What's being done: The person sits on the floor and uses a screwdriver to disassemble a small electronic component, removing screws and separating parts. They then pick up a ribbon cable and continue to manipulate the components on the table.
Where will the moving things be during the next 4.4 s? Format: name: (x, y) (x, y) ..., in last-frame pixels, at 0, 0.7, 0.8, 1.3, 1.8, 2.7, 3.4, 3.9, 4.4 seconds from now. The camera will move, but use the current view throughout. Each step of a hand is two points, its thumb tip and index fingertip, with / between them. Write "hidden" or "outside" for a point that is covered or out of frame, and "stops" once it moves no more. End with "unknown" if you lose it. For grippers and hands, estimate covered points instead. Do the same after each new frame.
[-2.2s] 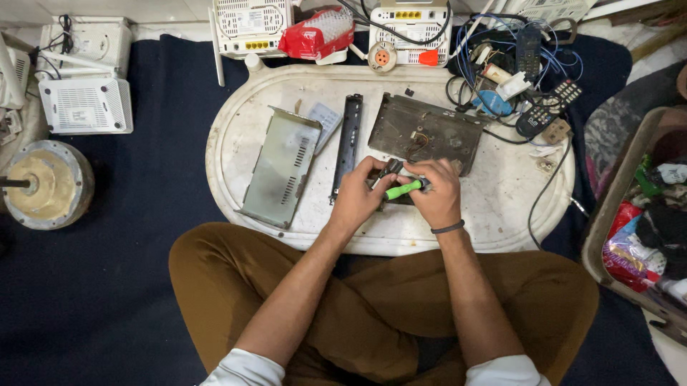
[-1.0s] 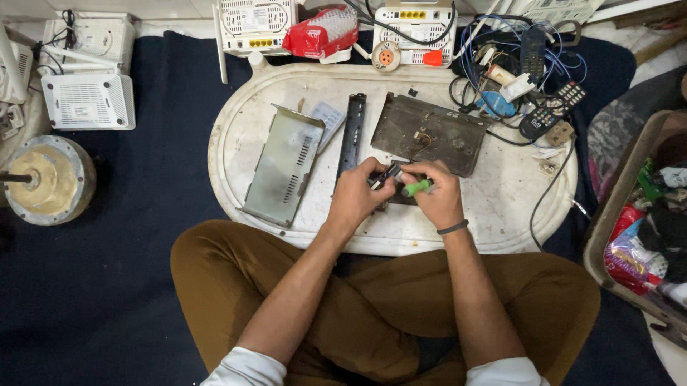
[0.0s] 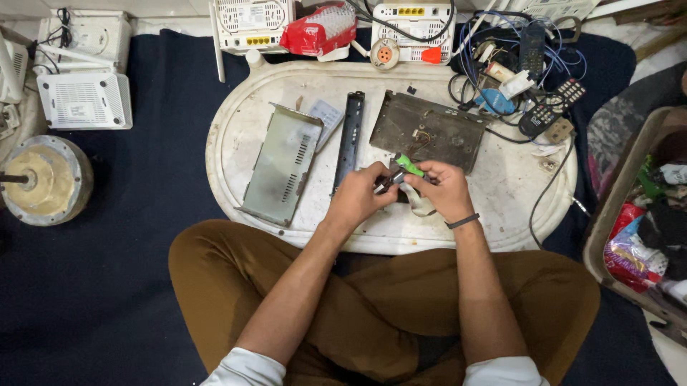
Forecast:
left hand: (396, 190)/(386, 178) (401, 187)/(396, 170) (398, 188)/(392, 176) (397, 190)/(388, 178) (396, 200)/(391, 186) (396, 190)/(396, 167) (393, 194)/(395, 174) stops
right hand: (408, 179)/(411, 173) (406, 176)/(412, 168) (405, 177)/(411, 168) (406, 184)/(407, 170) (406, 193)/(399, 179) (405, 184)/(401, 174) (403, 187)/(398, 178) stops

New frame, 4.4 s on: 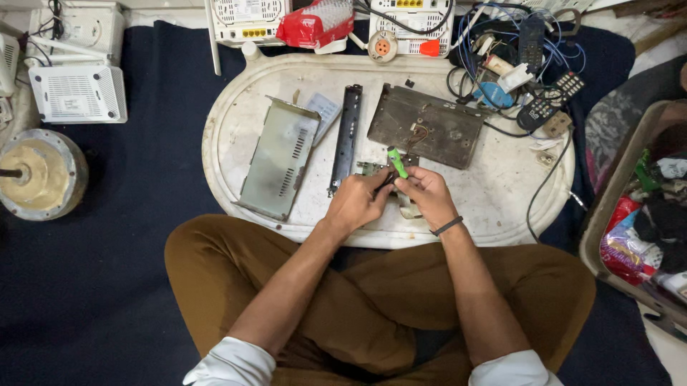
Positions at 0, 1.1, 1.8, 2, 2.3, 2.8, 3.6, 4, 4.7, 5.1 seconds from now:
green-handled screwdriver: (398, 165) (406, 157) (417, 151) (419, 149) (413, 152) (411, 159) (427, 159) (426, 159) (434, 160) (437, 160)
narrow brown circuit board: (382, 184) (384, 176) (379, 178) (379, 180) (378, 178) (385, 175) (390, 176) (392, 177) stops
grey ribbon cable: (407, 205) (409, 195) (410, 190) (410, 188) (408, 189) (406, 190) (412, 177) (413, 178) (417, 168) (417, 171)
left hand: (388, 189)/(391, 170) (387, 183)/(388, 153) (384, 177)/(393, 158) (385, 177)/(396, 163) (383, 177)/(389, 155) (390, 174)/(395, 146) (390, 172)/(398, 146) (391, 173)/(397, 144) (394, 173)/(404, 145) (391, 170)/(403, 143)
right hand: (399, 182)/(393, 174) (402, 172)/(401, 163) (410, 165)/(407, 159) (412, 164)/(409, 158) (410, 166)/(406, 159) (404, 171)/(403, 162) (414, 164)/(416, 154) (413, 164)/(417, 151) (417, 168)/(426, 155) (418, 166)/(425, 157)

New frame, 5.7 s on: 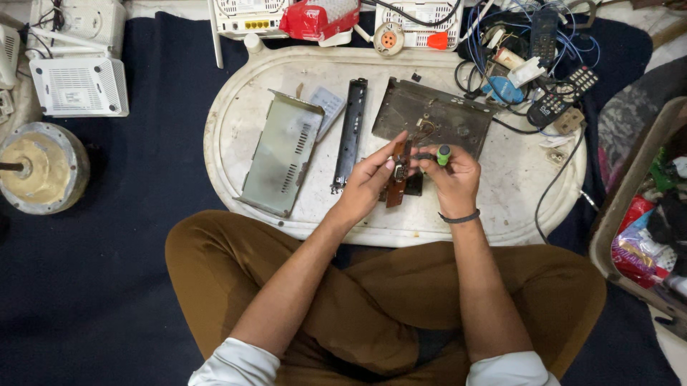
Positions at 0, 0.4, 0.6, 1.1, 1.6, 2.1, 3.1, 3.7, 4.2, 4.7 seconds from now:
left hand: (394, 162)/(404, 132) (395, 163)/(407, 134) (392, 161)/(404, 133) (395, 165)/(409, 136) (399, 169)/(410, 138) (399, 172)/(414, 140) (400, 175)/(416, 145) (400, 176)/(417, 145) (395, 180)/(415, 147) (392, 181)/(415, 147)

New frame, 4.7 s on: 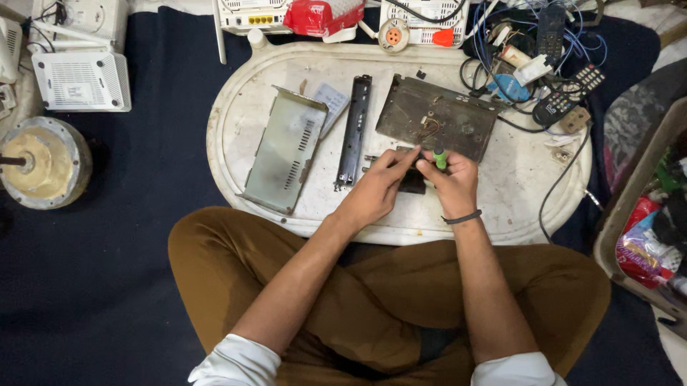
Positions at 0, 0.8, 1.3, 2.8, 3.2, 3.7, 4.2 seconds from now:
green-handled screwdriver: (440, 161) (440, 146) (447, 146) (446, 139) (464, 135) (447, 137) (434, 150)
narrow brown circuit board: hidden hidden hidden (395, 160) (376, 156) (383, 163) hidden
grey ribbon cable: hidden hidden hidden (427, 173) (426, 170) (410, 169) (400, 178)
left hand: (396, 179)/(420, 145) (396, 176)/(420, 144) (398, 178)/(418, 150) (392, 162)/(400, 132) (386, 154)/(373, 126) (382, 168)/(381, 139) (409, 169)/(407, 152)
right hand: (422, 164)/(426, 157) (419, 162)/(435, 139) (418, 165)/(433, 152) (423, 159)/(432, 147) (446, 152)/(446, 140) (433, 154)/(427, 143) (418, 159)/(418, 149)

